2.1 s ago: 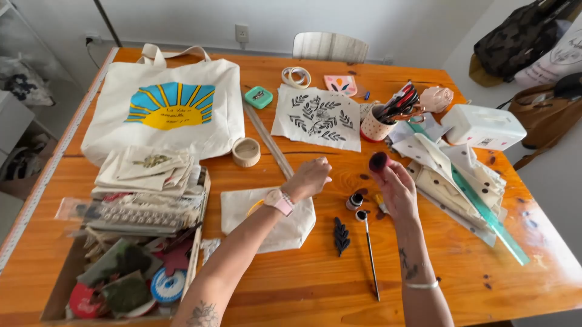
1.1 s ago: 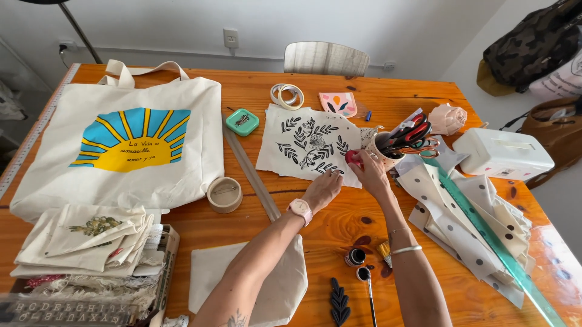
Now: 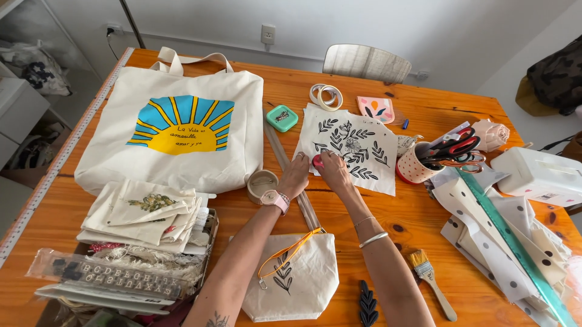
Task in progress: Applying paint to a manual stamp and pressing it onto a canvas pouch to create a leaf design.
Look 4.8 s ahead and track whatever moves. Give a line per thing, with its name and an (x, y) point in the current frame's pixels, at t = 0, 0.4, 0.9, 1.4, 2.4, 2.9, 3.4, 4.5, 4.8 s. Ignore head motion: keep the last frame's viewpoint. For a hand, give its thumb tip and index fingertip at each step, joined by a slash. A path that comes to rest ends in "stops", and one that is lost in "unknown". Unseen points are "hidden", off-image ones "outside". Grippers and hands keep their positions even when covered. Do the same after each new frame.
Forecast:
round red stamp: (317, 161) (319, 161) (317, 164) (320, 162) (326, 160) (315, 162) (316, 162) (385, 294) outside
left hand: (302, 175)/(308, 166) (301, 175)/(309, 162) (304, 166)/(317, 164) (312, 161)/(312, 165) (316, 161)/(326, 162) (308, 175)/(309, 174) (306, 178)/(308, 180) outside outside
right hand: (316, 166)/(319, 161) (316, 166)/(319, 161) (314, 166)/(317, 163) (317, 173)/(316, 164) (319, 172)/(317, 168) (317, 171)/(314, 167) (313, 167)/(317, 164) (403, 305)/(392, 286) outside/(384, 315)

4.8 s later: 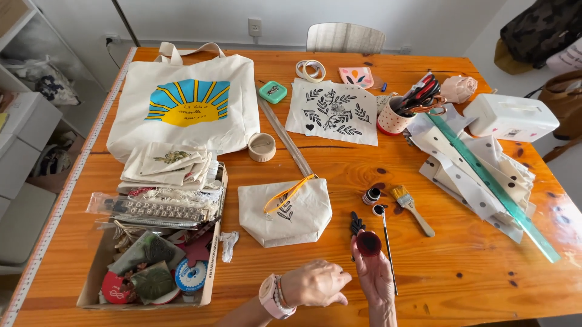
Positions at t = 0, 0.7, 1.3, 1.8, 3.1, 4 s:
round red stamp: (367, 243) (362, 246) (361, 249) (357, 246) (354, 198) (346, 203)
thin black paintbrush: (389, 251) (389, 251) (389, 251) (389, 251) (388, 246) (411, 238)
left hand: (346, 305)/(337, 286) (336, 275)/(326, 251) (367, 275)/(365, 238) (362, 267)/(358, 236) (347, 202)/(349, 188) (308, 212)/(309, 208)
right hand: (382, 252)/(369, 233) (373, 259)/(370, 236) (371, 260)/(369, 236) (367, 258)/(365, 236) (383, 244)/(387, 243) (403, 234)/(401, 228)

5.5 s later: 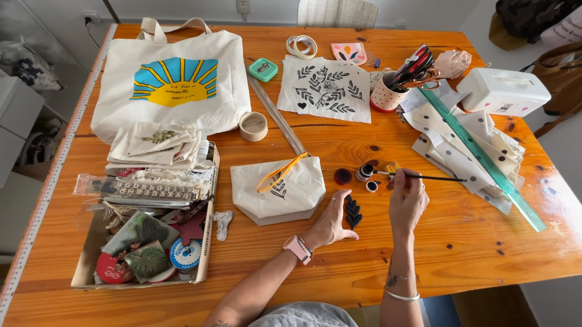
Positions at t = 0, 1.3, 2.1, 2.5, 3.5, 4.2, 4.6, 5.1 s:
thin black paintbrush: (420, 176) (413, 224) (379, 193) (362, 222) (333, 194) (339, 195) (337, 192) (324, 195)
leaf-shaped stamp: (352, 213) (352, 213) (352, 213) (348, 210) (312, 179) (317, 182) (310, 180) (307, 177)
canvas pouch with yellow strap: (277, 190) (279, 189) (281, 177) (283, 176) (280, 179) (281, 182) stops
left hand: (359, 238)/(351, 190) (301, 161)/(288, 160) (305, 146)/(295, 140) (305, 144)/(296, 139) (301, 140)/(294, 140) (303, 141)/(296, 140) (303, 142)/(298, 142) (304, 149)/(300, 149)
right hand: (403, 170)/(398, 174) (401, 208)/(397, 201) (359, 181)/(373, 173) (335, 221)/(357, 219) (309, 191)/(325, 192) (314, 192)/(330, 190) (322, 188)/(330, 192) (312, 192)/(316, 204)

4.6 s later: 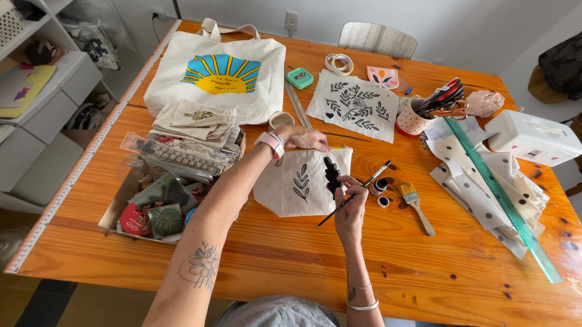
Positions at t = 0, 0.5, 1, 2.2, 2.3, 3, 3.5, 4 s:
thin black paintbrush: (355, 193) (342, 193) (336, 195) (335, 193) (335, 192) (328, 186) stops
right hand: (340, 187)/(348, 192) (330, 189)/(333, 200) (329, 190)/(329, 202) (332, 193)/(326, 196) (331, 191)/(326, 195) (326, 182)/(320, 187) stops

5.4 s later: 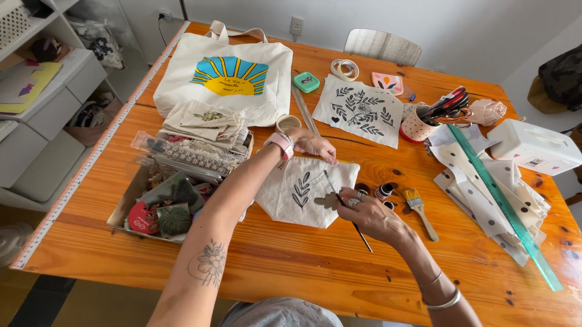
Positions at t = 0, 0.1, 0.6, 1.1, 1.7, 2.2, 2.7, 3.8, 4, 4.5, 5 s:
thin black paintbrush: (348, 212) (344, 214) (369, 201) (399, 237) (379, 239) (398, 249) (402, 246) (438, 203) (426, 181) (404, 173) (440, 179)
leaf-shaped stamp: (329, 202) (325, 207) (344, 183) (382, 204) (366, 214) (387, 217) (388, 214) (364, 195) (364, 200) (369, 218) (367, 218)
canvas pouch with yellow strap: (304, 191) (304, 191) (309, 188) (310, 181) (313, 152) (336, 183) (301, 211) stops
left hand: (337, 162)/(333, 162) (338, 164)/(335, 164) (334, 155)/(331, 155) (334, 151)/(335, 148) (343, 135)/(344, 138) (320, 155)/(329, 158) (296, 168)/(301, 179) (359, 184)/(366, 176) (360, 188)/(365, 182) (365, 203)/(368, 200) (366, 205)/(368, 202)
right hand: (347, 204)/(337, 213) (344, 207)/(331, 216) (352, 199)/(358, 209) (379, 228)/(392, 237) (364, 233)/(372, 241) (383, 237)/(391, 247) (387, 235)/(397, 245) (429, 193)/(422, 196) (416, 173)/(415, 182) (395, 169)/(399, 178) (435, 168)/(428, 179)

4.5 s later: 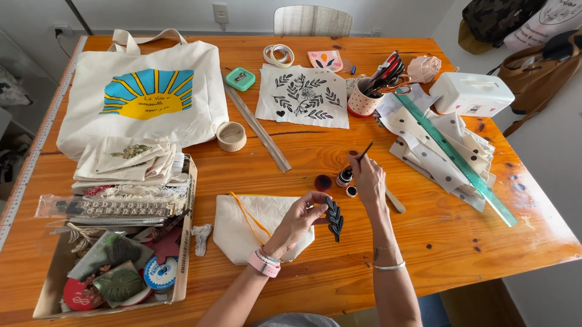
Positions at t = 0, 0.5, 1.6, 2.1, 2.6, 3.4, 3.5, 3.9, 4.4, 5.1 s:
thin black paintbrush: (359, 158) (394, 157) (397, 165) (397, 188) (415, 197) (379, 187) stops
leaf-shaped stamp: (334, 218) (332, 218) (327, 210) (327, 198) (327, 193) (318, 193) stops
left hand: (327, 204)/(330, 198) (327, 205)/(330, 200) (319, 196)/(323, 191) (319, 186)/(322, 180) (319, 180)/(323, 175) (311, 178)/(318, 174) stops
right hand: (349, 156)/(356, 164) (387, 149)/(383, 160) (387, 155)/(382, 167) (388, 178)/(387, 184) (405, 183)/(401, 191) (365, 181)/(352, 182) (367, 184)/(354, 187) (364, 184)/(352, 187) (366, 181)/(353, 184) (360, 184)/(348, 190)

